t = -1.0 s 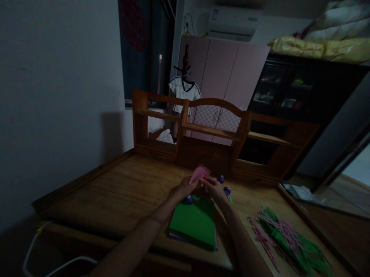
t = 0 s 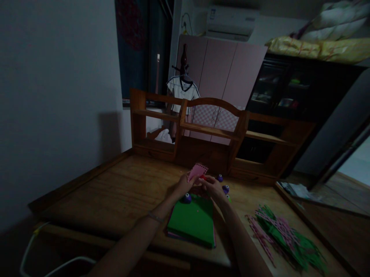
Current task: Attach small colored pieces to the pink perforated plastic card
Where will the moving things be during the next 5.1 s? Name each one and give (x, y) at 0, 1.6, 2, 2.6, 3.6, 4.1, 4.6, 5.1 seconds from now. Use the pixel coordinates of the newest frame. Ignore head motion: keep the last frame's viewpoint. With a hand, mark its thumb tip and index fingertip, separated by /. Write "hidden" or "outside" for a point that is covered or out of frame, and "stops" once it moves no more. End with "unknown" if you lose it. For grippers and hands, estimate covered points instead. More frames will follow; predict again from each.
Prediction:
right hand: (201, 180)/(201, 179) (207, 175)/(205, 178) (205, 177)/(203, 178) (201, 181)/(202, 178) (201, 179)/(200, 180) (201, 179)/(201, 179) (201, 180)/(201, 180) (204, 179)/(204, 180)

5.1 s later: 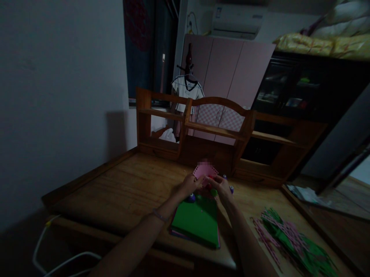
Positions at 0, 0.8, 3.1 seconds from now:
pink perforated card: (205, 172) (203, 173) (198, 168)
small red craft punch: (211, 178) (207, 177) (219, 175)
left hand: (204, 177)/(202, 183) (202, 174)/(201, 178) (197, 171)/(198, 170)
right hand: (209, 179)/(209, 180) (206, 180)/(206, 178) (220, 173)/(220, 171)

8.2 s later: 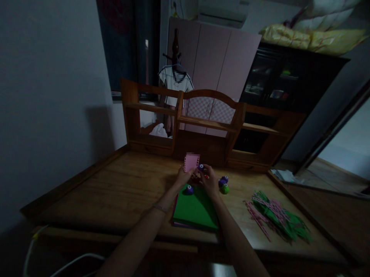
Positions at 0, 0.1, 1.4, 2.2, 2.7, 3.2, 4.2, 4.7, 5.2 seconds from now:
small purple craft punch: (201, 167) (201, 167) (200, 170) (201, 170) (202, 170) (204, 171) (207, 168) (208, 167) (210, 167)
left hand: (196, 167)/(196, 166) (196, 167)/(196, 166) (194, 163)/(198, 167) (196, 165)/(200, 171) (198, 166)/(202, 171) (199, 167)/(204, 171) (195, 165)/(197, 171) stops

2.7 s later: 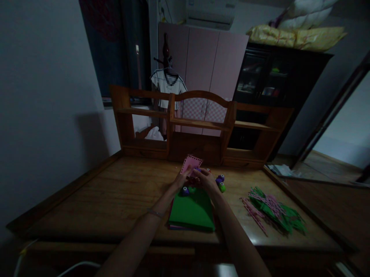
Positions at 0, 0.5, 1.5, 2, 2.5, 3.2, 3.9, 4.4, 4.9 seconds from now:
small purple craft punch: (197, 170) (198, 171) (201, 168) (203, 167) (204, 166) (198, 169) stops

